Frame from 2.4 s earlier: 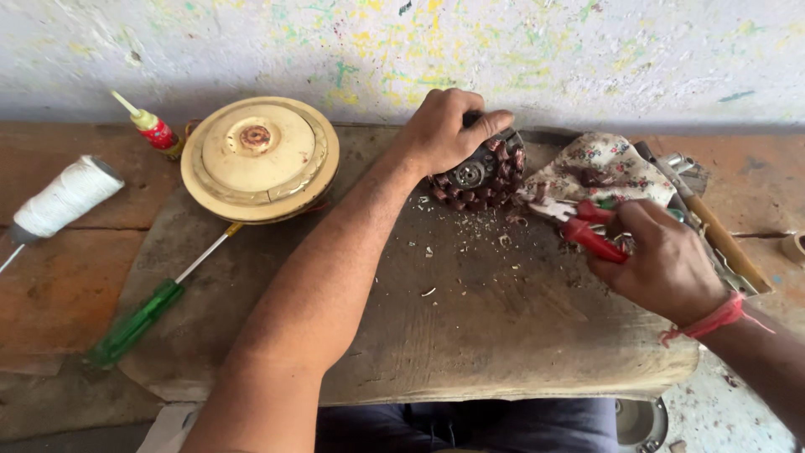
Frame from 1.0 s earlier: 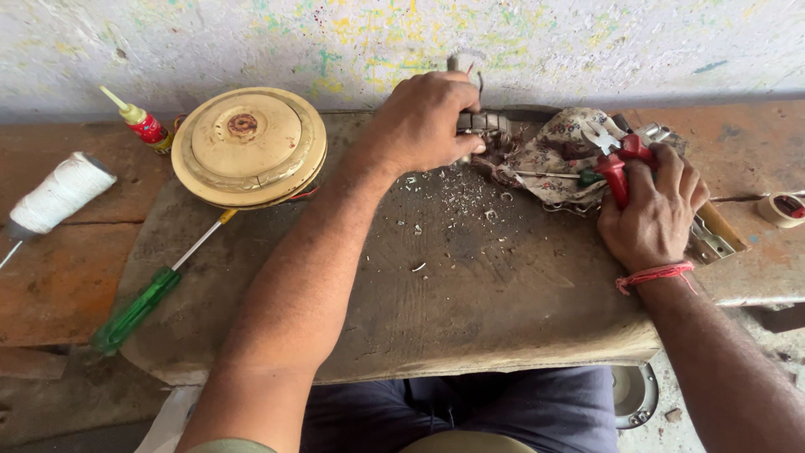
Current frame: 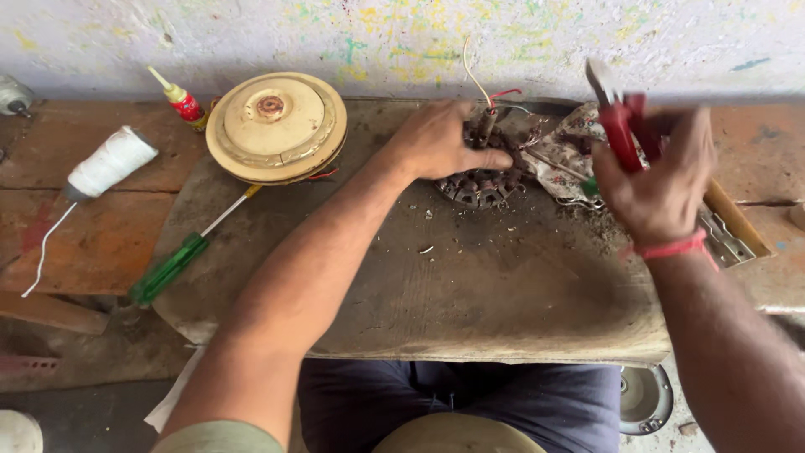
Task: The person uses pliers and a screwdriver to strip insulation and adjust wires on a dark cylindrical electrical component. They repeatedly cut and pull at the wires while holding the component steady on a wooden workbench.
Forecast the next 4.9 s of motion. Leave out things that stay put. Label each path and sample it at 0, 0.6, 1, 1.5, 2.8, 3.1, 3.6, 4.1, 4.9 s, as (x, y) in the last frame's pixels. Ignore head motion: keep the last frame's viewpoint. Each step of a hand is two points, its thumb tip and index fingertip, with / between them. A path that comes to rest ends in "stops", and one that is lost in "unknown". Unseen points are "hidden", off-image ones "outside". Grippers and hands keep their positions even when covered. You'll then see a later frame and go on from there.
dark fan motor stator with wires: (481, 172) (472, 154) (464, 143) (462, 145) (465, 142) (468, 140) (472, 146) (472, 132) (474, 130)
red-handled cutting pliers: (623, 123) (573, 99) (582, 96) (545, 113) (561, 84) (604, 104) (566, 174) (564, 176) (561, 184)
left hand: (509, 168)/(472, 111) (481, 127)/(489, 102) (469, 115)/(481, 105) (468, 111)/(478, 103) (470, 109)/(481, 103) (477, 105)/(478, 105) (479, 118)/(484, 98) (473, 105)/(483, 73) (484, 119)/(482, 78)
right hand: (614, 136)/(651, 122) (540, 125)/(569, 114) (562, 112)/(558, 106) (549, 148)/(559, 128) (556, 95)/(559, 86) (612, 87)/(592, 81) (550, 189)/(549, 171) (550, 195)/(542, 186) (550, 199)/(560, 190)

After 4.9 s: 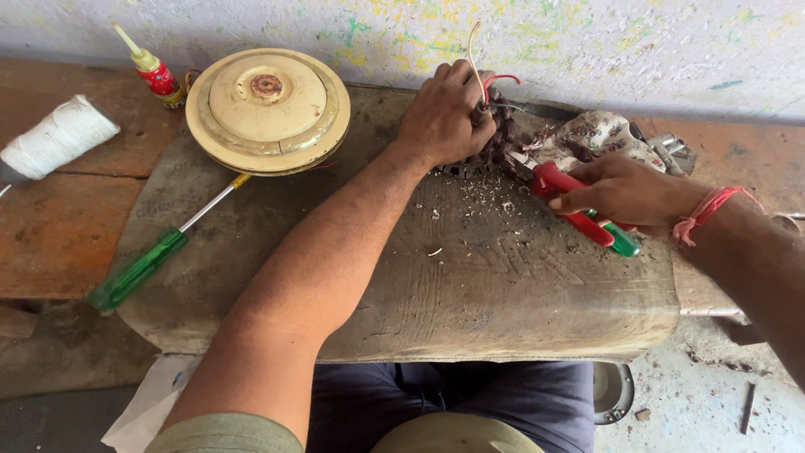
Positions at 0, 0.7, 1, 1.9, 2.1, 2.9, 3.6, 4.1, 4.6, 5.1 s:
red-handled cutting pliers: (560, 191) (562, 184) (554, 175) (555, 180) (556, 179) (559, 178) (555, 171) (556, 178) (557, 177) (551, 181)
right hand: (552, 206)/(556, 197) (548, 193)/(555, 191) (537, 191)/(549, 191) (565, 209)/(574, 199) (572, 207)/(577, 193) (564, 207)/(583, 178) (545, 192)/(555, 177) (545, 211)/(570, 204) (587, 206)/(581, 186) (552, 213)/(572, 214)

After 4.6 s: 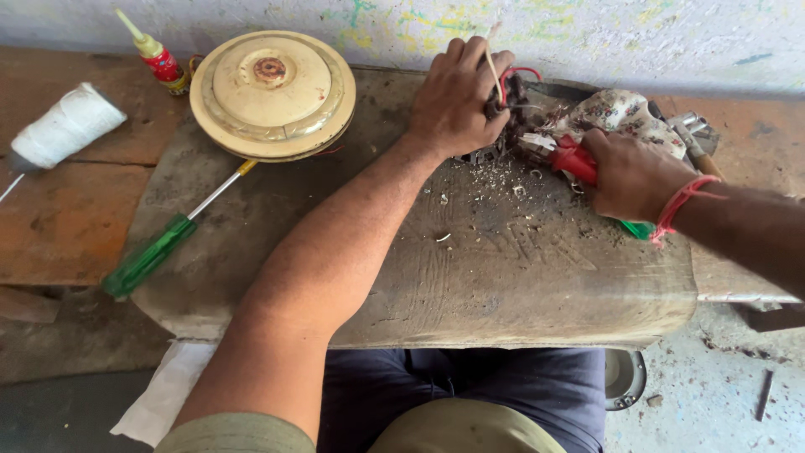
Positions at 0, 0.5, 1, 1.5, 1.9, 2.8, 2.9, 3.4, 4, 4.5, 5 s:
red-handled cutting pliers: (571, 159) (565, 163) (571, 166) (567, 162) (573, 160) (571, 162) (572, 163) (566, 174) (568, 176) (572, 166) (568, 164)
left hand: (502, 112)/(504, 59) (495, 98)/(497, 61) stops
right hand: (603, 188)/(596, 168) (565, 197)/(586, 198) (571, 200)/(589, 197) (569, 196)/(584, 180) (602, 194)/(600, 165) (562, 194)/(581, 187) (563, 194)/(583, 184) (566, 209)/(577, 197) (562, 208)/(579, 211) (565, 192)/(580, 189) (553, 192)/(585, 168)

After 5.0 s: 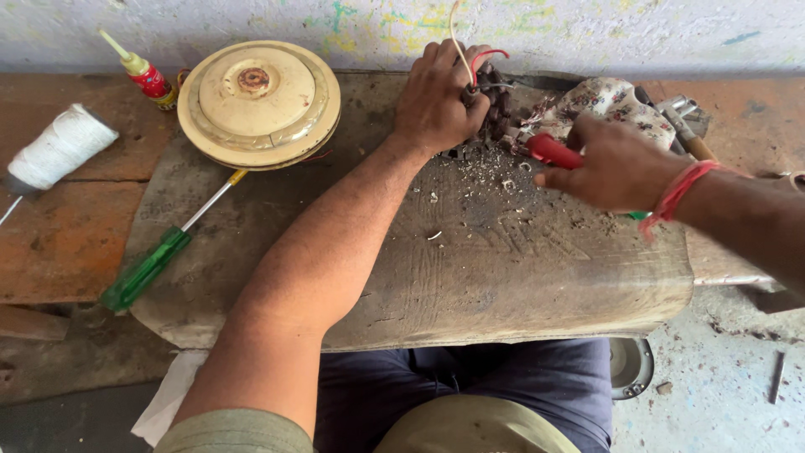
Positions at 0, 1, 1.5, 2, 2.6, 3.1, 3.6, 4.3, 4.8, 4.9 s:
red-handled cutting pliers: (552, 151) (557, 156) (556, 159) (554, 162) (570, 167) (574, 156) (586, 134) (564, 107) (565, 129) (567, 138)
right hand: (539, 180)/(570, 154) (558, 190)/(576, 163) (547, 184)/(556, 185) (546, 196)/(563, 184) (568, 193)/(593, 165) (559, 202)/(583, 165) (589, 164)/(597, 153) (595, 124)/(589, 87) (583, 150)/(583, 131) (576, 163)/(586, 151)

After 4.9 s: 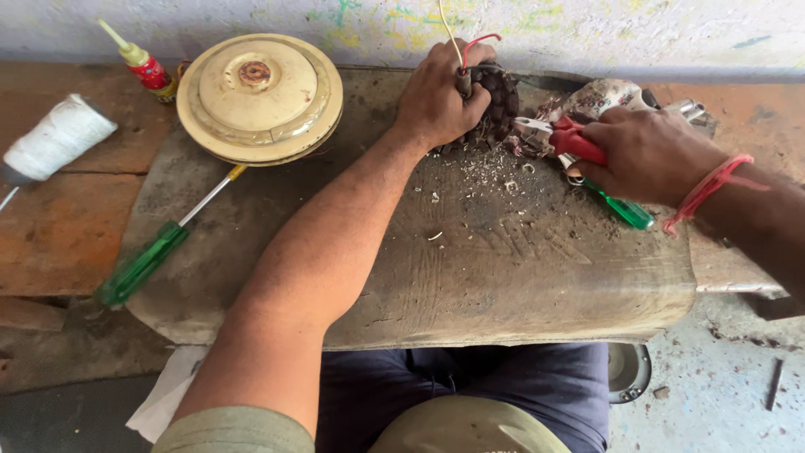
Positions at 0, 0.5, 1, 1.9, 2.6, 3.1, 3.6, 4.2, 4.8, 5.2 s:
red-handled cutting pliers: (570, 140) (594, 149) (596, 160) (566, 163) (567, 164) (563, 170) (571, 170) stops
left hand: (477, 88)/(488, 55) (477, 91)/(492, 55) (493, 93)/(485, 46) (487, 96)/(487, 51) (487, 96)/(489, 51) (495, 108)/(500, 53) (485, 102)/(498, 52) (492, 103)/(498, 49) (491, 105)/(496, 62) (485, 101)/(492, 60)
right hand: (578, 165)/(588, 153) (576, 184)/(600, 182) (553, 197)/(590, 161) (558, 194)/(578, 195) (558, 185)/(572, 192) (567, 204)/(574, 196) (559, 190)/(566, 187) (558, 196)/(581, 183) (595, 190)/(598, 169) (577, 191)/(593, 161)

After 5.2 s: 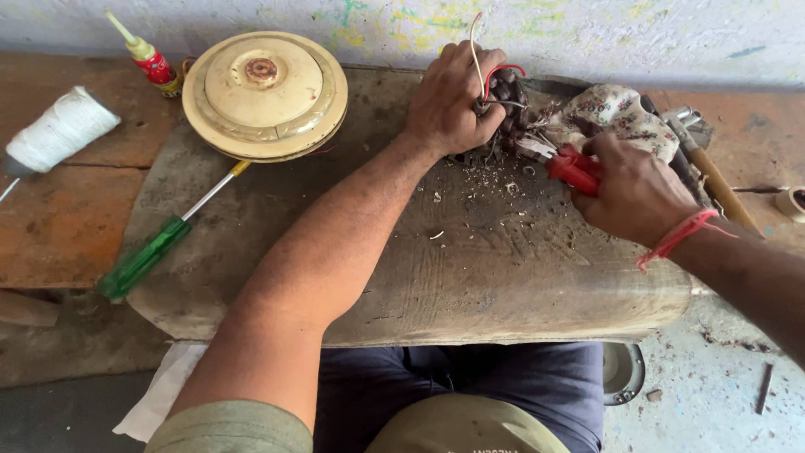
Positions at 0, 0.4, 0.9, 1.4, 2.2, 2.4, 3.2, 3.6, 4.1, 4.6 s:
red-handled cutting pliers: (570, 169) (566, 172) (547, 168) (561, 182) (568, 180) (569, 179) (564, 177) stops
left hand: (488, 103)/(496, 63) (495, 107)/(497, 59) (510, 107)/(498, 61) (503, 117)/(505, 57) (501, 113)/(502, 57) (502, 114)/(503, 56) (505, 115)/(503, 57) (505, 113)/(502, 59) (496, 107)/(500, 60) (526, 121)/(512, 60)
right hand: (577, 194)/(592, 165) (559, 205)/(562, 194) (531, 200)/(555, 193) (556, 222)/(570, 201) (557, 211)/(564, 206) (556, 208)/(563, 204) (548, 206)/(571, 207) (545, 200)/(572, 200) (560, 207)/(574, 193) (549, 205)/(569, 184)

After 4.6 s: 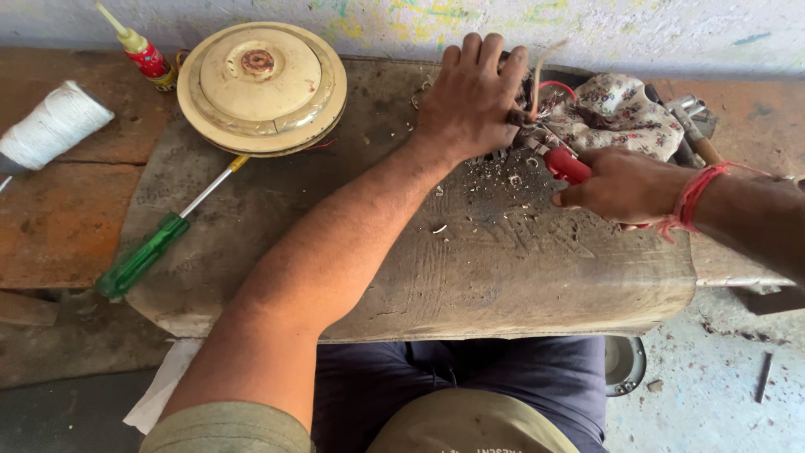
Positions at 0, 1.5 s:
left hand: (528, 113)/(513, 51) (501, 99)/(505, 50)
right hand: (551, 199)/(572, 178) (553, 200)/(572, 207)

